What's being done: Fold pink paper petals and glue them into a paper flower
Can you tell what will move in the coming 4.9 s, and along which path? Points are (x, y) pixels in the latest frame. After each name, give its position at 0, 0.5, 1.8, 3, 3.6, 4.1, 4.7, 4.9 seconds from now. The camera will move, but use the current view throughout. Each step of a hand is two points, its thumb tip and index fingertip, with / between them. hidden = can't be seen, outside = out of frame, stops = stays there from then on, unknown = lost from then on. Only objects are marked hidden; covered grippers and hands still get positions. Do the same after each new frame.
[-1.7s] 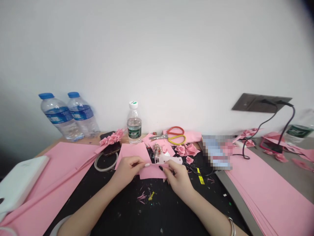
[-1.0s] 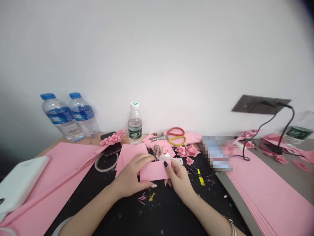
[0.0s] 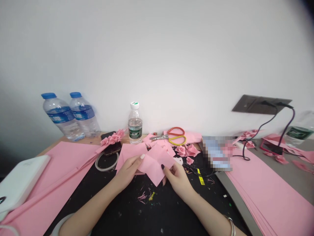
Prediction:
pink paper square: (156, 163) (156, 165) (155, 166) (154, 155) (157, 149) (158, 160) (152, 166) (152, 167)
left hand: (144, 156)/(148, 164) (151, 165)/(154, 160) (148, 160)/(149, 161) (141, 155)/(146, 156) (144, 154)/(145, 150) (148, 161)/(152, 159) (148, 161)/(145, 159) (149, 162)/(143, 171)
right hand: (162, 166)/(163, 170) (163, 165)/(160, 165) (166, 166)/(163, 162) (171, 161)/(165, 157) (166, 159)/(165, 166) (168, 158)/(165, 152) (159, 170)/(157, 166) (160, 169)/(159, 170)

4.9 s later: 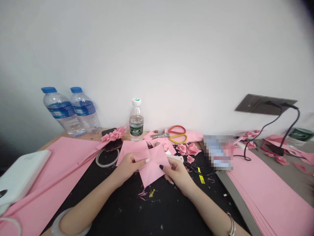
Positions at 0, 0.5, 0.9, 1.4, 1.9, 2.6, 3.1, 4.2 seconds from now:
pink paper square: (153, 165) (155, 158) (159, 150) (156, 158) (157, 163) (151, 161) (154, 161) (162, 163)
left hand: (150, 159)/(144, 168) (142, 158)/(150, 156) (144, 152)/(149, 157) (145, 156)/(145, 167) (150, 158)/(149, 168) (145, 162)/(144, 181) (151, 159)/(150, 180) (160, 160)/(159, 171)
right hand: (161, 166)/(160, 167) (172, 160)/(166, 156) (167, 158)/(164, 165) (163, 163)/(162, 169) (161, 165)/(165, 169) (162, 166)/(165, 171) (163, 163)/(165, 168) (163, 162)/(164, 175)

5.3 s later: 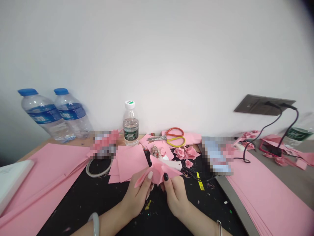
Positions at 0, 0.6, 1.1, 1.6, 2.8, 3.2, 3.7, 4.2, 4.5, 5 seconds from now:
left hand: (153, 171)/(152, 187) (155, 172)/(154, 192) (157, 173)/(151, 192) (155, 170)/(152, 187) (153, 167)/(152, 161) (152, 165)/(151, 160) (154, 170)/(155, 165) (156, 174)/(157, 168) (158, 176)/(158, 171) (155, 169)/(153, 170)

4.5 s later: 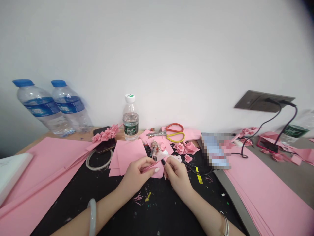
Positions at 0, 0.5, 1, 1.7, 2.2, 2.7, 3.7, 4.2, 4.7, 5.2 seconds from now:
pink paper square: (156, 168) (153, 162) (154, 164) (157, 166) (157, 171) (157, 170) (154, 170) (152, 172) (152, 167) (152, 165)
left hand: (158, 169)/(157, 165) (155, 163)/(153, 164) (157, 165)/(152, 167) (159, 169)/(159, 168) (157, 168)/(157, 166) (154, 164)/(155, 170) (154, 163)/(152, 172) (154, 163)/(153, 171) (150, 161)/(141, 173) (156, 166)/(151, 170)
right hand: (164, 161)/(167, 173) (160, 165)/(163, 177) (161, 166)/(165, 177) (164, 162)/(165, 165) (162, 164)/(165, 173) (162, 164)/(167, 174) (163, 165)/(166, 175) (160, 167)/(163, 176) (161, 165)/(165, 174) (162, 163)/(166, 173)

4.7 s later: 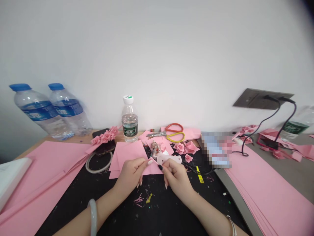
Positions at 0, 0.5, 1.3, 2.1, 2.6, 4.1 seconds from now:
left hand: (150, 162)/(142, 175) (156, 167)/(152, 171) (154, 164)/(153, 171) (159, 174)/(156, 176) (158, 173)/(157, 173) (160, 177)/(160, 176)
right hand: (161, 166)/(165, 175) (162, 164)/(166, 174) (163, 167)/(160, 173) (157, 175)/(162, 176) (159, 170)/(165, 172) (161, 165)/(167, 172)

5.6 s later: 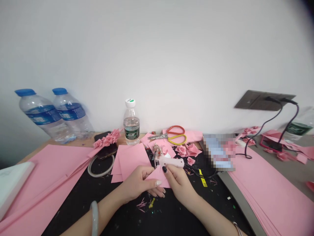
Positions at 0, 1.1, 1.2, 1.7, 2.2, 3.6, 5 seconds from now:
pink paper square: (158, 178) (156, 173) (156, 173) (158, 172) (161, 173) (156, 170) (157, 171)
left hand: (162, 182)/(162, 184) (159, 176)/(156, 179) (159, 175)/(153, 182) (163, 178)/(162, 187) (162, 178)/(161, 181) (157, 166)/(160, 168) (157, 167)/(160, 169)
right hand: (164, 168)/(170, 181) (164, 166)/(167, 173) (163, 167)/(166, 174) (161, 170)/(166, 174) (166, 165)/(170, 168) (166, 173)/(162, 179) (167, 172)/(159, 174)

